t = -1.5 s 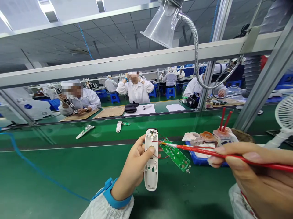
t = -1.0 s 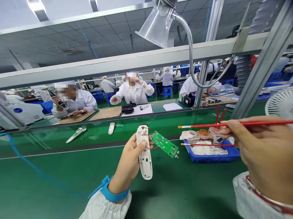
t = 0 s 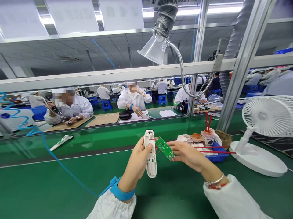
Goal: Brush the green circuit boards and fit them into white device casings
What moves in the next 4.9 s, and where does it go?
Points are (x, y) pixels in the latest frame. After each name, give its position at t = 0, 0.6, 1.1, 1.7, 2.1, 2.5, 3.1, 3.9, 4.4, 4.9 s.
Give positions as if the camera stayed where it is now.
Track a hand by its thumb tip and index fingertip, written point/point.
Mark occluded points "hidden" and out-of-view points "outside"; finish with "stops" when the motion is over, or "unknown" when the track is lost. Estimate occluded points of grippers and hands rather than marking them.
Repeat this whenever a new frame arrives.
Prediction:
white device casing: (150, 154) (151, 154) (149, 143) (154, 157) (154, 158) (153, 160) (159, 157) (160, 155) (158, 154) (160, 157)
green circuit board: (165, 148) (169, 155) (161, 151) (161, 151) (158, 151) (158, 153) (161, 150) (160, 150) (156, 147) (160, 151)
left hand: (154, 142)/(154, 136) (151, 147)/(151, 131) (151, 146)/(156, 139) (157, 155)/(159, 144) (154, 150)/(159, 145) (153, 151)/(160, 145) (157, 145)/(153, 133) (159, 145)/(151, 134) (160, 146)/(158, 140) (158, 143)/(154, 136)
right hand: (175, 141)/(172, 145) (170, 156)/(160, 150) (155, 153)/(156, 144) (158, 144)/(161, 147) (154, 151)/(157, 145) (153, 154)/(157, 147) (157, 148)/(158, 142) (158, 149)/(160, 146) (160, 151)/(158, 142) (156, 151)/(157, 145)

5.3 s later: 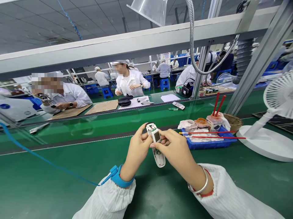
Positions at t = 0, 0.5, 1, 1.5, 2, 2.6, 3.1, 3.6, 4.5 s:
red-handled brush: (214, 137) (214, 137) (214, 137) (214, 137) (214, 137) (214, 137) (211, 130) (210, 132) (219, 125)
white device casing: (156, 146) (158, 145) (156, 145) (153, 144) (151, 145) (156, 148) (159, 117) (164, 115) (124, 123)
green circuit board: (157, 142) (159, 139) (157, 138) (151, 135) (149, 139) (154, 142) (159, 116) (165, 114) (124, 122)
white device casing: (179, 105) (179, 105) (179, 105) (179, 105) (179, 105) (179, 105) (179, 105) (179, 105) (155, 90)
green circuit board: (173, 109) (173, 109) (173, 109) (173, 109) (173, 109) (173, 109) (173, 109) (173, 109) (157, 94)
left hand: (154, 133)/(149, 123) (156, 134)/(148, 121) (158, 136)/(149, 126) (155, 132)/(146, 126) (150, 131)/(142, 127) (153, 131)/(147, 129) (159, 109)/(157, 108) (165, 108)/(162, 108) (143, 110)/(140, 108)
right hand: (153, 144)/(155, 140) (155, 140)/(158, 136) (158, 141)/(158, 138) (153, 142)/(154, 132) (148, 142)/(145, 133) (153, 142)/(149, 137) (206, 129)/(204, 131) (206, 134)/(208, 141) (200, 135)/(209, 135)

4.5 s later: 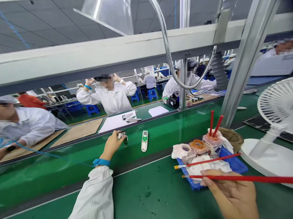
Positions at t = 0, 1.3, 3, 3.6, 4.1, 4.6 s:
red-handled brush: (238, 178) hidden (226, 186) stops
white device casing: (121, 136) hidden outside outside hidden outside
green circuit board: (125, 141) hidden hidden hidden outside outside
left hand: (126, 137)/(122, 134) outside/(130, 209) (112, 204)/(120, 187) outside/(112, 206) outside/(106, 204) outside/(113, 170)

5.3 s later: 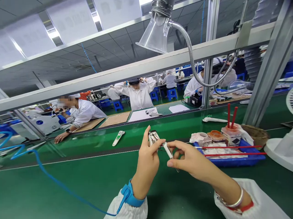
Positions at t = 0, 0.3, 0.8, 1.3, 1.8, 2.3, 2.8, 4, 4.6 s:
white device casing: (153, 141) (155, 142) (162, 143) (162, 161) (163, 159) (165, 162) (168, 161) (167, 158) (167, 159)
left hand: (155, 148)/(167, 140) (158, 149)/(166, 140) (165, 153)/(174, 141) (165, 149)/(174, 144) (163, 153)/(173, 145) (166, 148)/(162, 131) (163, 140)/(167, 137) (164, 143)/(167, 135) (169, 144)/(169, 137)
right hand: (166, 162)/(163, 149) (163, 158)/(163, 147) (167, 150)/(168, 145) (166, 150)/(168, 147) (164, 152)/(167, 148) (166, 151)/(168, 140) (167, 152)/(169, 137) (165, 154)/(166, 142) (167, 152)/(163, 144)

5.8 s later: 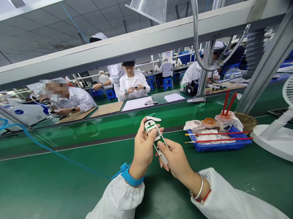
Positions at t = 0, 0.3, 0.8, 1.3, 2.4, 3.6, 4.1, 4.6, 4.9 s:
red-handled brush: (219, 141) (219, 141) (219, 141) (219, 141) (219, 141) hidden (216, 136) (232, 127) (240, 108)
white device casing: (157, 142) (159, 143) (160, 142) (159, 145) (157, 140) (129, 122) stops
green circuit board: (155, 138) (157, 138) (158, 137) (158, 140) (157, 138) (129, 120) stops
white device casing: (196, 100) (196, 100) (196, 100) (196, 100) (196, 100) (196, 100) (173, 92) (168, 82) (155, 110)
green circuit board: (201, 105) (201, 105) (201, 105) (201, 105) (201, 105) (201, 105) (201, 105) (169, 87) (164, 97)
left hand: (156, 128)/(148, 116) (158, 129)/(147, 117) (164, 133)/(160, 127) (161, 130)/(159, 128) (155, 126)/(154, 126) (146, 109)/(141, 110) (167, 104)/(166, 102) (156, 102)/(158, 103) (154, 113)/(154, 114)
right hand: (158, 141)/(157, 149) (155, 140)/(155, 145) (156, 141)/(156, 145) (155, 139)/(154, 143) (155, 144)/(155, 141) unknown

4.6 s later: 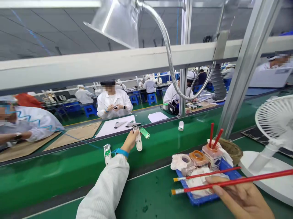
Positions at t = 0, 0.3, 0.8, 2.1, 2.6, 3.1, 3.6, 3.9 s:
red-handled brush: (233, 182) (284, 216) hidden (231, 189) (228, 214) outside stops
white device casing: (138, 138) outside outside outside outside outside (123, 201) (122, 208)
green circuit board: (145, 133) hidden hidden hidden hidden outside outside outside
left hand: (138, 130)/(139, 130) (132, 154)/(131, 156) (124, 214)/(132, 203) outside/(127, 180) outside/(126, 175) (124, 213)/(119, 171) (129, 209)/(138, 191) (130, 205)/(140, 186)
right hand: (215, 186)/(235, 194) (206, 177)/(209, 174) outside (212, 177)/(217, 175) (206, 188)/(225, 209) outside outside/(130, 213) outside/(133, 204)

